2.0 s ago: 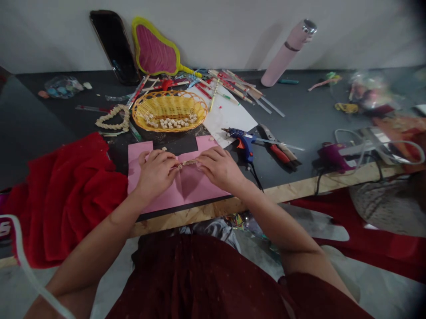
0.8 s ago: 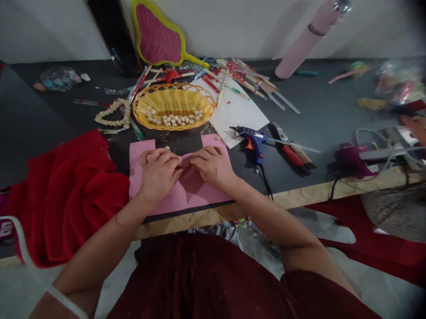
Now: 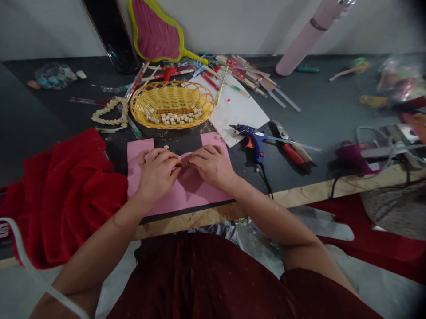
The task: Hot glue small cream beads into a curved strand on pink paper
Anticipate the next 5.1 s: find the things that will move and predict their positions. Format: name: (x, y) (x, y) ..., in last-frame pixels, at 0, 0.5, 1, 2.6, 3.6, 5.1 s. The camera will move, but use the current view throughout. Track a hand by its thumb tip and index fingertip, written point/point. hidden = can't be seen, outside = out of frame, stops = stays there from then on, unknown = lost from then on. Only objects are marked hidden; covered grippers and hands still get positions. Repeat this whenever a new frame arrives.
small cream bead: hidden hidden (163, 159) (178, 156) hidden hidden
left hand: (180, 166)/(184, 167) (179, 163)/(181, 166) (150, 137)/(154, 138) (174, 157)/(176, 155) (180, 166)/(183, 168) (179, 165)/(181, 168)

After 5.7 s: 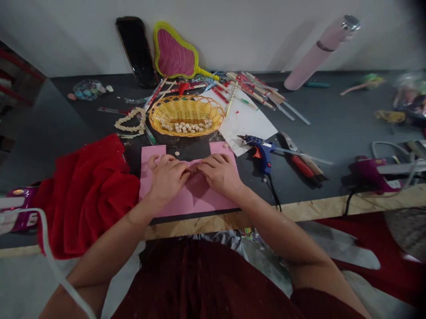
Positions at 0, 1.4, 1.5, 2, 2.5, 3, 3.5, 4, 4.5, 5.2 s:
right hand: (203, 169)/(196, 168) (204, 169)/(195, 167) (204, 169)/(196, 167) (203, 171)/(196, 168) (259, 158)/(256, 145) (261, 166)/(269, 162) (263, 162)/(271, 156) (259, 160)/(256, 153) (269, 166)/(269, 160) (219, 169)/(215, 162)

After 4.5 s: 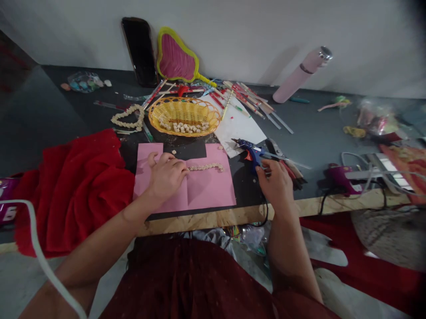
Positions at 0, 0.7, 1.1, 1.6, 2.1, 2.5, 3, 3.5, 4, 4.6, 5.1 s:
glued strand of cream beads: (206, 167) (203, 166) (202, 168) (198, 168) (203, 167) (206, 166) (202, 167) (194, 168) stops
right hand: (259, 168)/(259, 163) (215, 168)/(210, 162) (216, 170)/(208, 167) (212, 173)/(202, 170) (222, 169)/(212, 165) (230, 167)/(219, 164) (210, 168)/(205, 165) (199, 167)/(195, 167) stops

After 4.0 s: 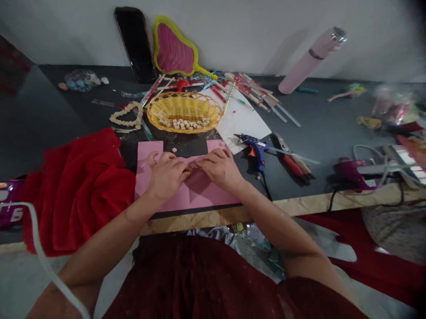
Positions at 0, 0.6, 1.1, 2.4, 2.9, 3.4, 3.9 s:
glued strand of cream beads: (194, 166) (193, 166) (194, 165) (194, 165) (195, 165) (211, 163) (213, 162)
right hand: (200, 165)/(197, 165) (200, 164)/(196, 164) (201, 165)/(196, 164) (202, 164)/(195, 164) (202, 165)/(197, 164) (246, 160)/(238, 150) (235, 172)/(224, 164)

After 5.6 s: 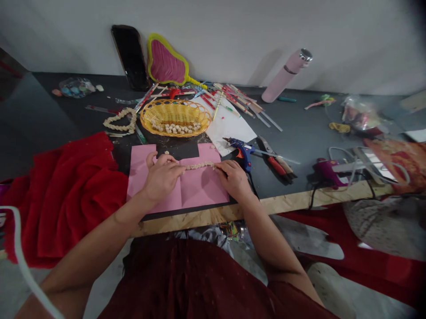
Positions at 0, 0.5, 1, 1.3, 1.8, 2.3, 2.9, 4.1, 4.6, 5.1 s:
blue hot glue gun: (242, 149) (242, 149) (242, 149) (244, 149) (260, 148) (239, 159) (221, 168) (224, 166) (248, 145) (246, 148)
small cream bead: hidden hidden (180, 171) (181, 172) (179, 166) (173, 156) (184, 167) (184, 166) (181, 170) (181, 168)
left hand: (180, 169)/(188, 172) (180, 169)/(184, 169) (182, 170)/(180, 174) (182, 170)/(179, 175) (177, 165)/(177, 168) (173, 160)/(172, 160) (183, 168)/(184, 166) (181, 166)/(181, 167) (180, 169)/(178, 174) (180, 168)/(180, 173)
right hand: (217, 168)/(211, 167) (218, 168)/(212, 166) (228, 167)/(224, 160) (243, 159)/(250, 158) (257, 155)/(255, 155) (239, 167)/(234, 168) (224, 175)/(219, 178) (228, 171)/(223, 173) (252, 142)/(246, 153) (197, 168)/(194, 161)

